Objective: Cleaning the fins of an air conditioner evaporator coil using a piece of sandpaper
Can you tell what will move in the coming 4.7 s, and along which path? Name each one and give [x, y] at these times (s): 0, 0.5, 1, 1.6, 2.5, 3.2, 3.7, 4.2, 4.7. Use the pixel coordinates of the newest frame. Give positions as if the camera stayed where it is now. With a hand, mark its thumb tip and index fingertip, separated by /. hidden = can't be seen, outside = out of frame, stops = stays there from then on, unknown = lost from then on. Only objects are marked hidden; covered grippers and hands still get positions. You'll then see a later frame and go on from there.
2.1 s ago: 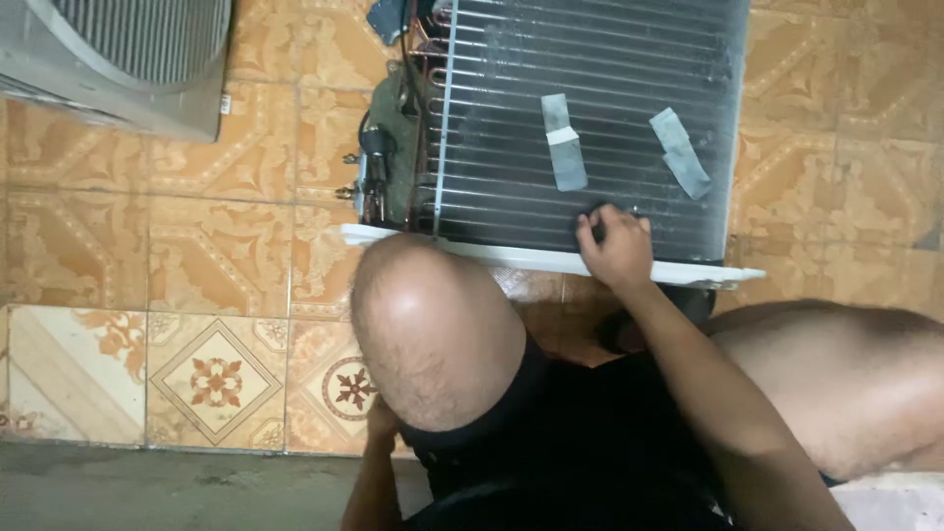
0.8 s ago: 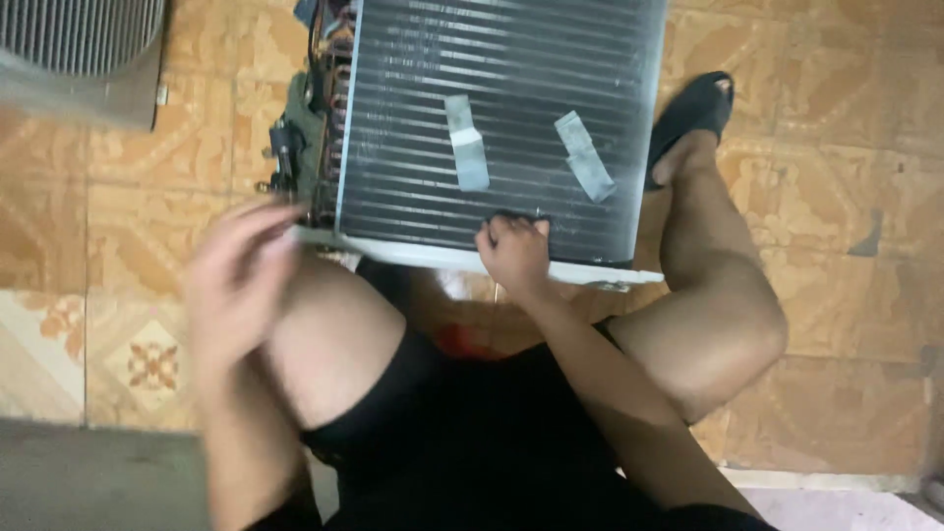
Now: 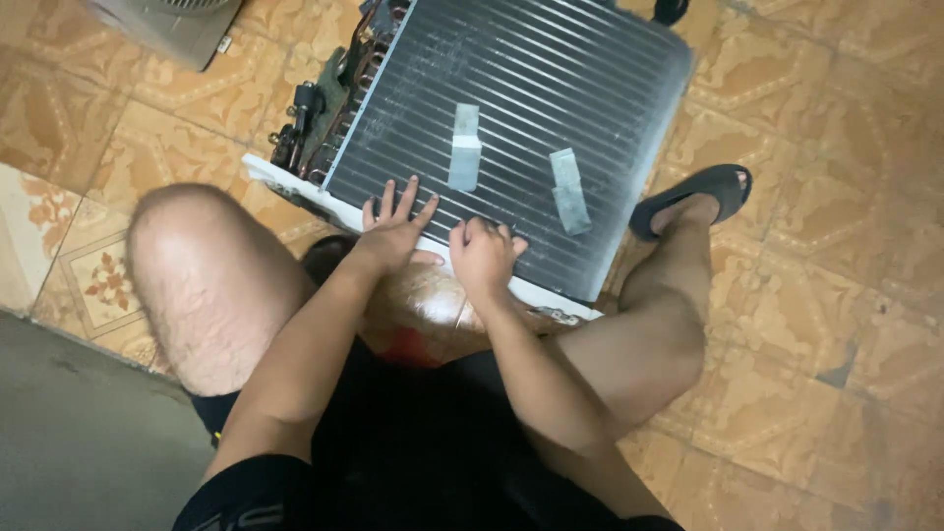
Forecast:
air conditioner unit with finned coil: [487, 133] [487, 133] [487, 133] [467, 110] [459, 117] [455, 129] stops
gray strip with white band: [465, 148] [465, 148] [465, 148] [465, 148] [465, 148] [452, 179] [436, 191] [437, 180] [427, 182]
plain gray strip: [569, 190] [569, 190] [569, 190] [569, 190] [569, 190] [564, 182] [560, 202] [551, 181] [528, 214]
left hand: [441, 260]/[433, 200] [448, 261]/[442, 204] [448, 263]/[422, 235] [415, 264]/[404, 250] [425, 278]/[413, 273] [446, 186]/[473, 174] [448, 172]/[450, 163] [422, 185]/[432, 152] [395, 187]/[402, 187]
right hand: [461, 226]/[466, 244] [457, 234]/[467, 249] [446, 237]/[463, 247] [439, 247]/[461, 257] [449, 265]/[470, 272] [562, 205]/[599, 188] [567, 226]/[592, 209] [583, 202]/[564, 181] [532, 204]/[533, 197]

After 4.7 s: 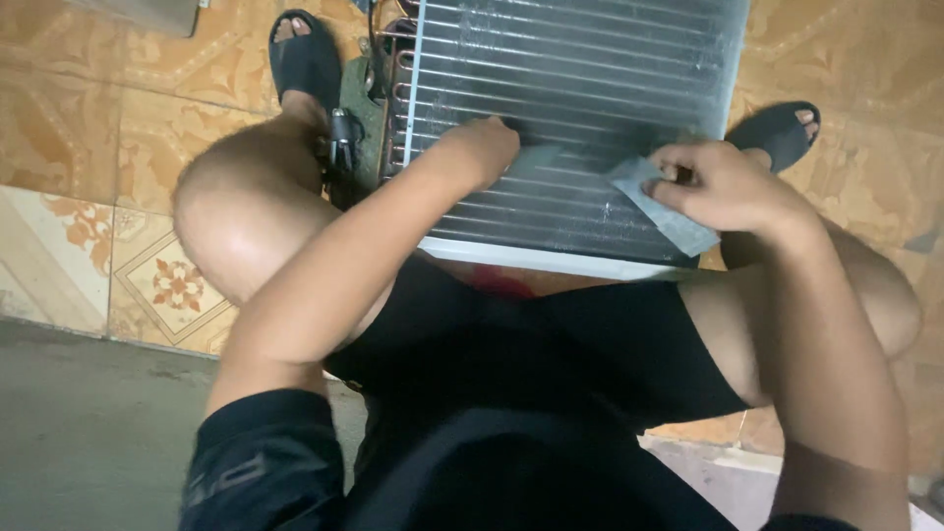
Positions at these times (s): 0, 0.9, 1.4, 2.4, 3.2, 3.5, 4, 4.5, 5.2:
gray strip with white band: [525, 158] [549, 170] [506, 209] [520, 206] [523, 209] stops
plain gray strip: [661, 205] [648, 195] [590, 217] [555, 194] stops
left hand: [488, 162]/[492, 161] [557, 190]/[530, 146] [490, 214]/[497, 195] [510, 211]/[510, 198] [517, 217]/[512, 201] stops
right hand: [658, 190]/[651, 179] [658, 208]/[654, 164] [608, 228]/[605, 211] [561, 207]/[570, 199] stops

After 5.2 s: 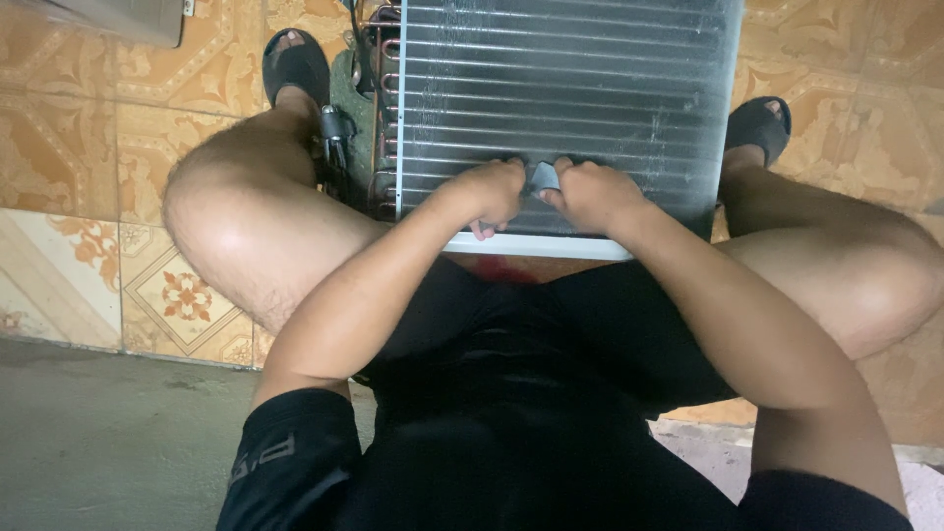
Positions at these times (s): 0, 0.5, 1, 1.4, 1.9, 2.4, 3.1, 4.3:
gray strip with white band: [518, 193] [522, 188] [508, 185] [506, 202] [507, 207] [477, 228] [495, 206] [500, 205]
plain gray strip: [546, 177] [548, 173] [544, 175] [528, 192] [524, 196] [525, 195] [525, 190] [521, 203]
left hand: [512, 205]/[506, 189] [524, 195]/[523, 184] [479, 203]/[490, 177] [482, 219]/[474, 225] [484, 216]/[475, 235] [492, 213]/[489, 227] [474, 210]/[464, 227] [472, 212]/[473, 206]
right hand: [549, 193]/[563, 179] [547, 192]/[555, 179] [544, 194]/[557, 176] [527, 209]/[540, 198] [529, 210]/[542, 201] [525, 212]/[532, 203] [527, 206]/[537, 192] [531, 217]/[537, 193]

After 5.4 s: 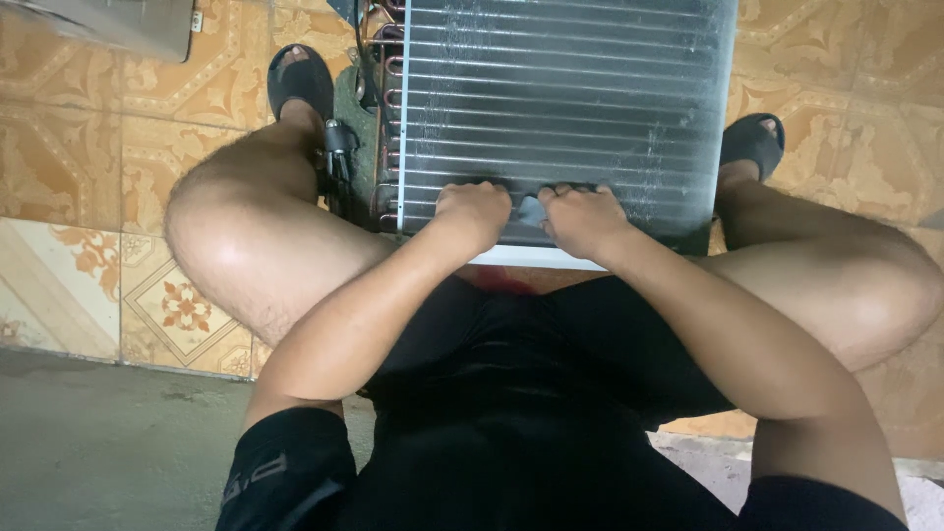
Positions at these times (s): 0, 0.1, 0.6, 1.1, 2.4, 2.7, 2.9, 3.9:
left hand: [479, 224]/[485, 217] [480, 221]/[485, 214] [484, 219]/[489, 207] [480, 220]/[494, 204] [482, 231]/[481, 213] [453, 215]/[460, 195] [464, 227]/[469, 198] [487, 218]/[489, 192]

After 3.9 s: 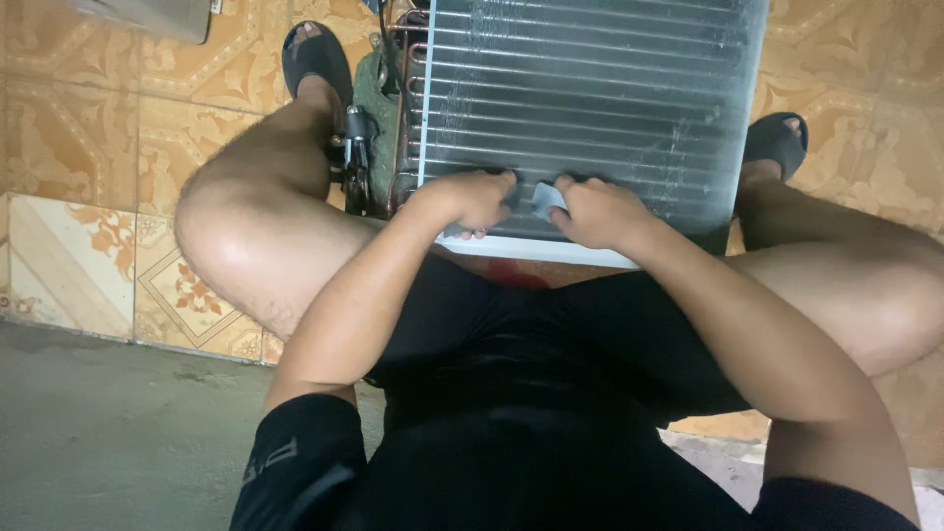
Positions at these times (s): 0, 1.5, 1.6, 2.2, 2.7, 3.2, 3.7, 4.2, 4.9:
gray strip with white band: [510, 198] [558, 143] [560, 146] [527, 144] [521, 200] [521, 204] [417, 107] [414, 100] [353, 94]
plain gray strip: [549, 201] [566, 171] [565, 173] [564, 179] [548, 197] [549, 201] [522, 146] [520, 64] [494, 119]
left hand: [499, 210]/[501, 183] [538, 154]/[566, 114] [541, 157]/[569, 114] [502, 185]/[547, 124] [504, 216]/[512, 188] [503, 210]/[511, 186] [399, 125]/[403, 99] [387, 138]/[400, 112] [366, 76]/[379, 48]
right hand: [556, 213]/[567, 201] [581, 183]/[589, 168] [577, 187]/[588, 172] [586, 193]/[587, 177] [564, 210]/[564, 189] [569, 227]/[567, 189] [507, 142]/[497, 79] [489, 103]/[484, 74] [464, 126]/[474, 87]

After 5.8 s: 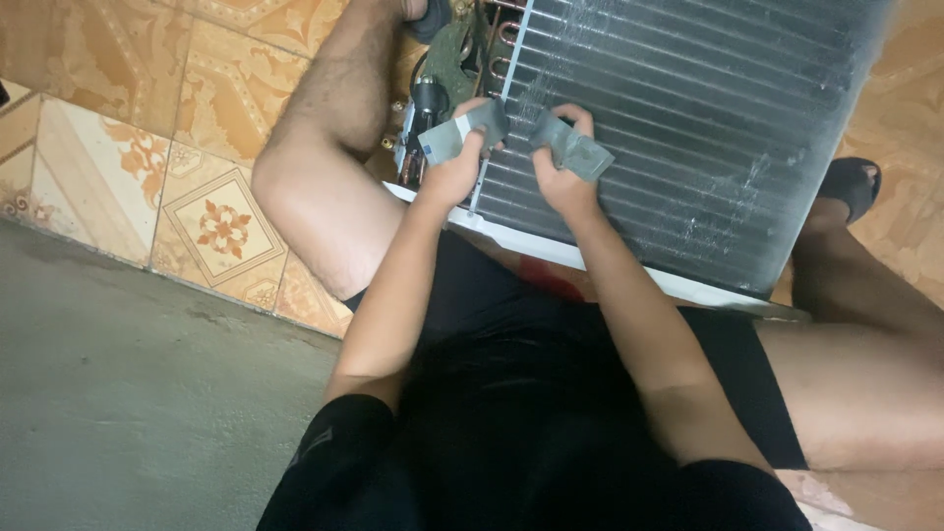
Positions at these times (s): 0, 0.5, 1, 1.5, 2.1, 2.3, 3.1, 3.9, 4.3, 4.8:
gray strip with white band: [463, 131] [474, 140] stops
left hand: [476, 133]/[490, 101] [492, 141]/[505, 106] [494, 141]/[509, 114] [487, 144]/[508, 113] [488, 143]/[507, 111] [488, 144]/[507, 113] [491, 142]/[510, 114] [484, 138]/[499, 106] [485, 139]/[500, 107] [488, 144]/[503, 113]

